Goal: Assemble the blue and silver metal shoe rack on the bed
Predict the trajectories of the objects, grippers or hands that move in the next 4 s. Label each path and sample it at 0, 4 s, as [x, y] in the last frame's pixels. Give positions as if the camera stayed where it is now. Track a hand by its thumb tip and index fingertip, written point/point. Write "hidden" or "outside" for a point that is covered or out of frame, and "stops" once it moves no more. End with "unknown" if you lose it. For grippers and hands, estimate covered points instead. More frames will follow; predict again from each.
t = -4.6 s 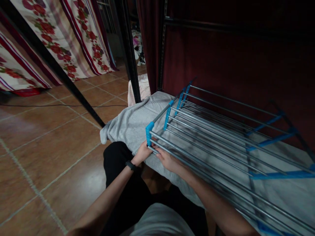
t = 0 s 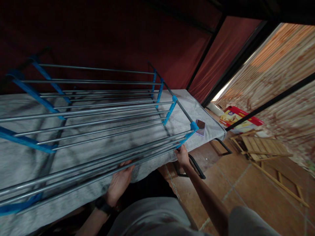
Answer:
left hand: [130, 169]/[136, 167] [4, 186]/[33, 172]
right hand: [176, 151]/[176, 147] [172, 137]/[171, 133]

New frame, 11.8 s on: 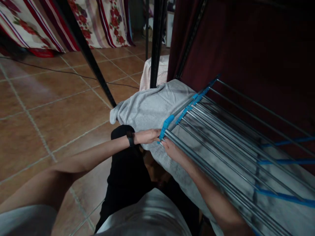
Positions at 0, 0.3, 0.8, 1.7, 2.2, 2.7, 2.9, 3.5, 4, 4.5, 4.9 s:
blue and silver metal shoe rack: [221, 144] [225, 148] [244, 146] [244, 146] [241, 142] [243, 143] [242, 142] [242, 142] [240, 141] [239, 137] [237, 138]
left hand: [162, 141]/[161, 142] [160, 141]/[165, 132] [167, 109]/[168, 105] [195, 99]/[194, 99] [194, 99]/[199, 99] [200, 97]/[197, 99] [199, 97]/[197, 99] [200, 95]/[198, 99] [197, 101]/[193, 101] [202, 99]/[196, 101] [199, 94]/[196, 101]
right hand: [163, 142]/[161, 139] [169, 167]/[165, 154] [257, 187]/[250, 171] [223, 131]/[221, 123] [222, 129]/[218, 126] [222, 125]/[220, 126] [222, 125]/[220, 127] [222, 125]/[220, 128] [222, 125]/[220, 128] [221, 124]/[219, 127] [218, 124]/[218, 127]

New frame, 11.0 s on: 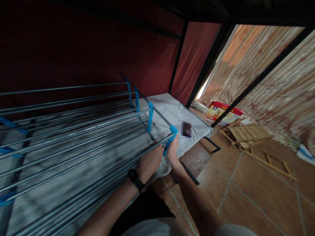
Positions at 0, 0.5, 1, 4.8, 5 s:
blue and silver metal shoe rack: [96, 131] [97, 131] [95, 132] [62, 170] [39, 182]
left hand: [164, 149]/[163, 146] [165, 147]/[166, 142] [166, 147]/[168, 141] unknown

